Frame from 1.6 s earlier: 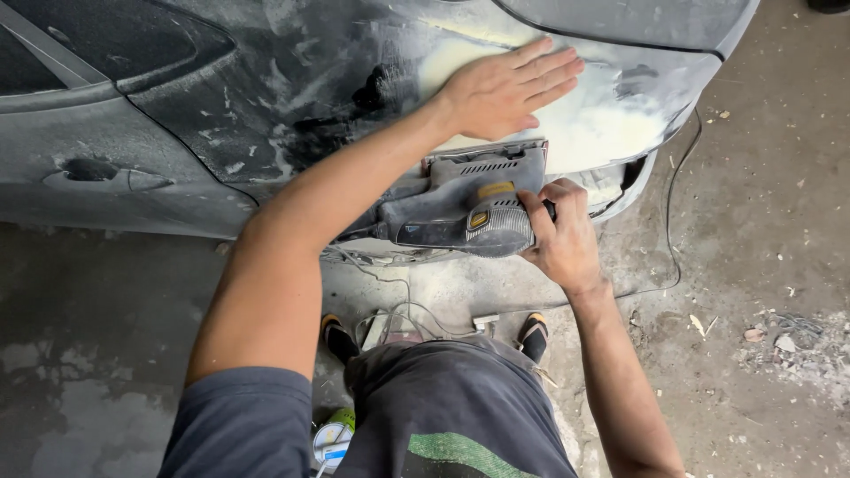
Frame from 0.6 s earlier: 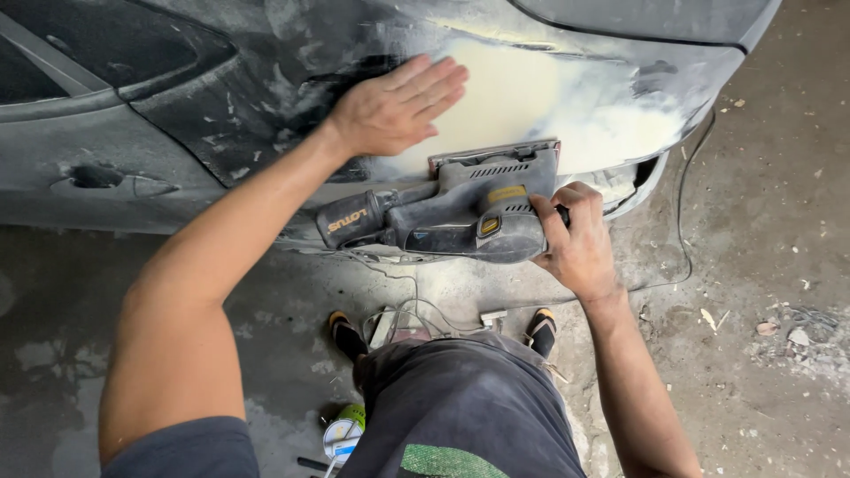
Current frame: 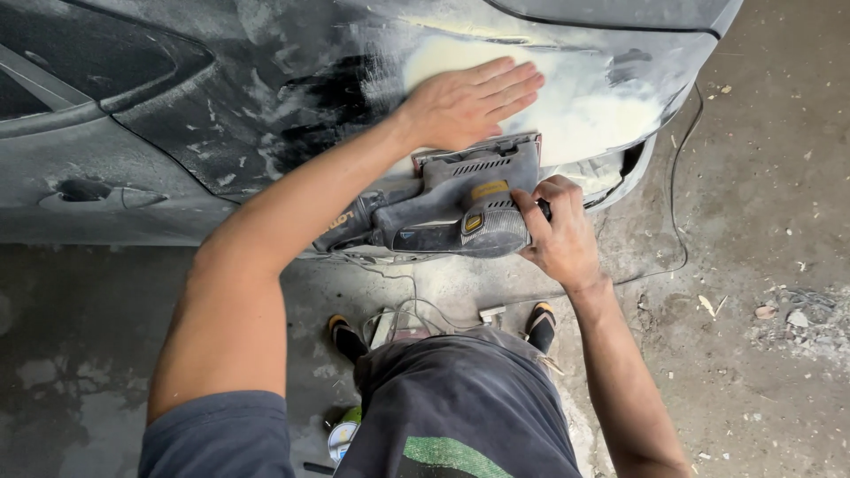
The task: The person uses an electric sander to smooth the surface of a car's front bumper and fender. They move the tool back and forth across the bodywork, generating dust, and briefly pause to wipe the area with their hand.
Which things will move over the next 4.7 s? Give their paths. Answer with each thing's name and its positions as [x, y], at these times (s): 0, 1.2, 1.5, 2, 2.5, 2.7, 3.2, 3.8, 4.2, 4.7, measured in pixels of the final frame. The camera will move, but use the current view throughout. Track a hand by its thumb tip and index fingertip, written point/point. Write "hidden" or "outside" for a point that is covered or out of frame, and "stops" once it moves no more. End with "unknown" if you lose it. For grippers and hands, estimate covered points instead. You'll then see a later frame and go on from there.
gray Lotus electric sander: [450, 204] [494, 196] [494, 195] [491, 197] [493, 197] [494, 196] [476, 187] [402, 160] [408, 165] [412, 108]
left hand: [501, 136]/[537, 88] [473, 126]/[499, 90] [495, 124]/[532, 106] [428, 123]/[454, 92] [483, 112]/[507, 75] [479, 113]/[507, 76] [450, 230]/[454, 160] [429, 214]/[405, 147] [395, 184]/[401, 172] [403, 125]/[408, 108]
right hand: [526, 245]/[517, 192] [552, 229]/[566, 179] [549, 228]/[566, 181] [548, 229]/[566, 182] [552, 230]/[567, 182] [551, 231]/[567, 181] [531, 223]/[552, 167] [457, 198]/[471, 137] [467, 204]/[470, 145] [475, 148]/[492, 80]

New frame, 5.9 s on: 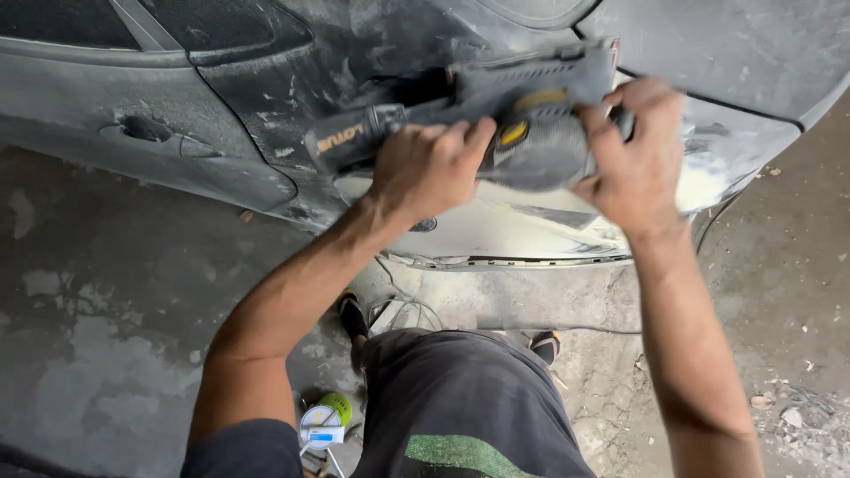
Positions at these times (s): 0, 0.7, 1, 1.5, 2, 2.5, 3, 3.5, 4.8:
gray Lotus electric sander: [487, 126] [489, 155] [498, 89] [484, 164] [485, 101] [473, 138] [472, 132] [482, 116] [488, 145]
left hand: [469, 152]/[481, 125] [472, 174]/[474, 167] [473, 114]/[487, 95] [460, 188]/[469, 177] [472, 136]/[471, 118] [454, 168]/[461, 155] [465, 174]/[465, 142] [467, 148]/[473, 133] [473, 182]/[479, 163]
right hand: [545, 153]/[581, 105] [589, 135]/[603, 125] [631, 44]/[632, 52] [584, 149]/[593, 144] [607, 60]/[611, 71] [583, 118]/[591, 116] [577, 98]/[586, 94] [608, 84]/[617, 84] [592, 122]/[604, 119]

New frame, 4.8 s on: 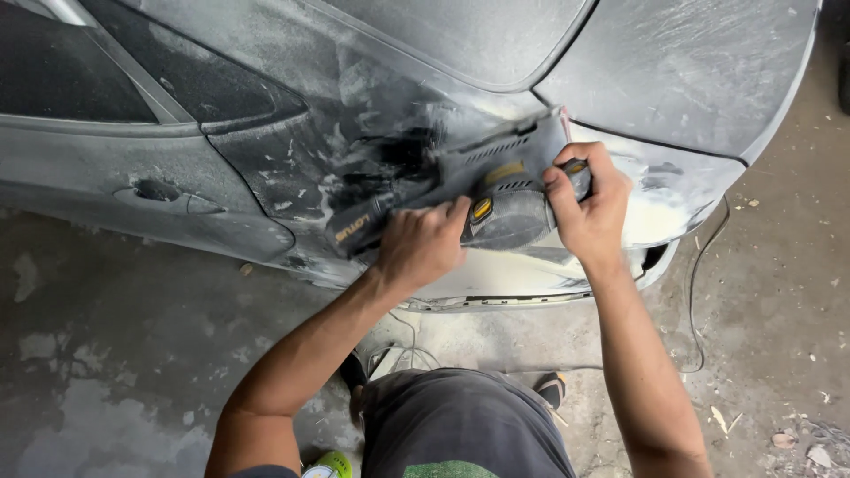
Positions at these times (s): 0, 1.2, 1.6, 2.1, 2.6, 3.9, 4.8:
gray Lotus electric sander: [466, 191] [460, 203] [463, 153] [478, 217] [487, 158] [486, 181] [469, 165]
left hand: [457, 224]/[461, 208] [448, 231]/[454, 217] [450, 182]/[459, 161] [462, 242]/[473, 225] [473, 183]/[480, 171] [472, 207]/[478, 192] [458, 192]/[464, 179]
right hand: [552, 167]/[562, 164] [545, 183]/[553, 180] [568, 122]/[577, 120] [564, 199]/[571, 194] [601, 131]/[606, 130] [583, 156]/[591, 159] [570, 132]/[581, 129]

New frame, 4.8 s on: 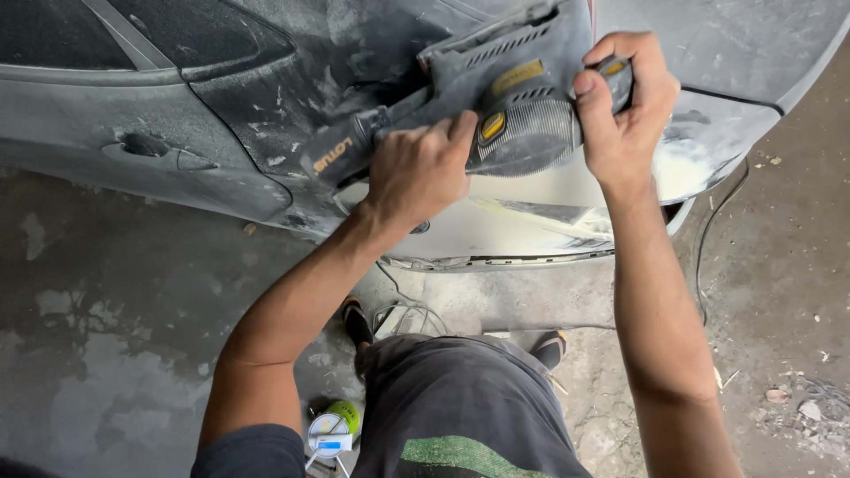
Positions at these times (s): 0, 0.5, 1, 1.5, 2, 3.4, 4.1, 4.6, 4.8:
gray Lotus electric sander: [469, 112] [471, 169] [478, 93] [474, 167] [461, 96] [475, 178] [460, 171] [473, 174] [474, 143]
left hand: [458, 144]/[464, 128] [458, 202]/[467, 180] [459, 124]/[475, 94] [458, 194]/[466, 185] [445, 129]/[452, 111] [470, 204]/[465, 186] [452, 198]/[452, 181] [464, 213]/[465, 186] [463, 185]/[466, 150]
right hand: [585, 70]/[598, 67] [560, 144]/[568, 141] [607, 54]/[615, 57] [570, 147]/[580, 141] [579, 50]/[590, 46] [575, 174]/[576, 170] [562, 156]/[567, 154] [573, 163]/[577, 161] [592, 122]/[591, 125]

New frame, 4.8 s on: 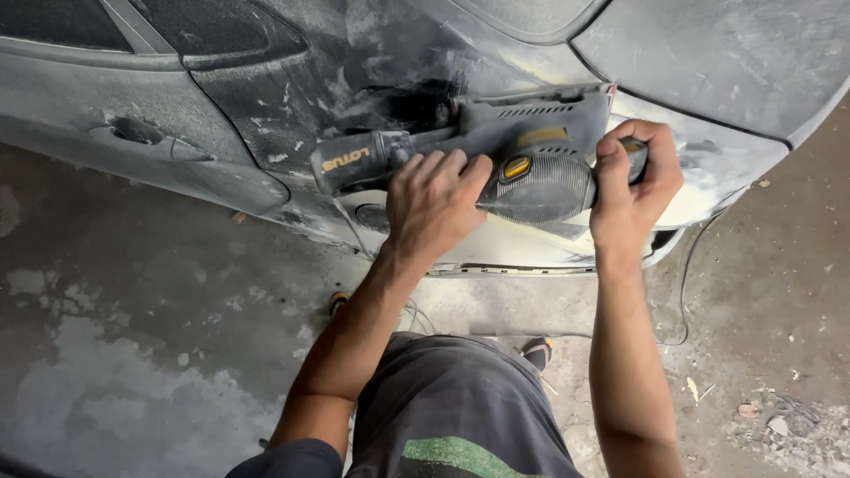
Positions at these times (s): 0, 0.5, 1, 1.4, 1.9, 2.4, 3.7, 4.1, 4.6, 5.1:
gray Lotus electric sander: [490, 157] [491, 160] [496, 162] [496, 209] [520, 210] [559, 203] [502, 188] [527, 143] [494, 168] [479, 184]
left hand: [474, 198]/[481, 163] [469, 197]/[481, 167] [474, 195]/[486, 171] [470, 234]/[486, 221] [495, 238]/[504, 230] [534, 226]/[547, 212] [480, 218]/[492, 200] [509, 180]/[520, 143] [474, 197]/[483, 174] [463, 222]/[472, 198]
right hand: [614, 147]/[612, 149] [614, 151]/[612, 152] [617, 154]/[619, 151] [602, 214]/[601, 209] [627, 216]/[627, 213] [674, 207]/[669, 207] [613, 180]/[613, 183] [666, 120]/[664, 120] [611, 157]/[611, 154] [582, 176]/[585, 174]

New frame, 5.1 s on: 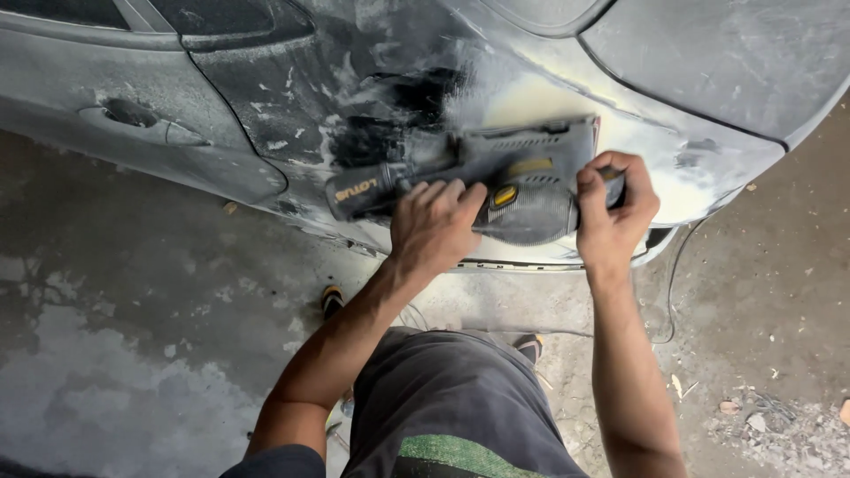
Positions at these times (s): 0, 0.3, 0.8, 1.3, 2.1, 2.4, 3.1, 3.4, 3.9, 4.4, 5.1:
gray Lotus electric sander: [485, 179] [497, 150] [512, 129] [513, 139] [508, 200] [528, 128] [547, 122] [522, 182] [570, 152] [574, 155] [542, 137]
left hand: [467, 217]/[476, 193] [479, 190]/[488, 156] [495, 161]/[504, 131] [501, 166]/[506, 142] [486, 223]/[497, 216] [509, 145]/[520, 131] [525, 131]/[536, 128] [504, 201]/[511, 193] [552, 166]/[560, 161] [549, 178]/[561, 164] [516, 178]/[523, 160]
right hand: [587, 173]/[591, 172] [622, 130]/[616, 135] [652, 105]/[646, 110] [648, 117]/[639, 120] [612, 202]/[616, 200] [668, 112]/[663, 115] [696, 118]/[687, 127] [637, 190]/[634, 192] [705, 151]/[698, 155] [712, 151]/[706, 149] [669, 102]/[663, 108]

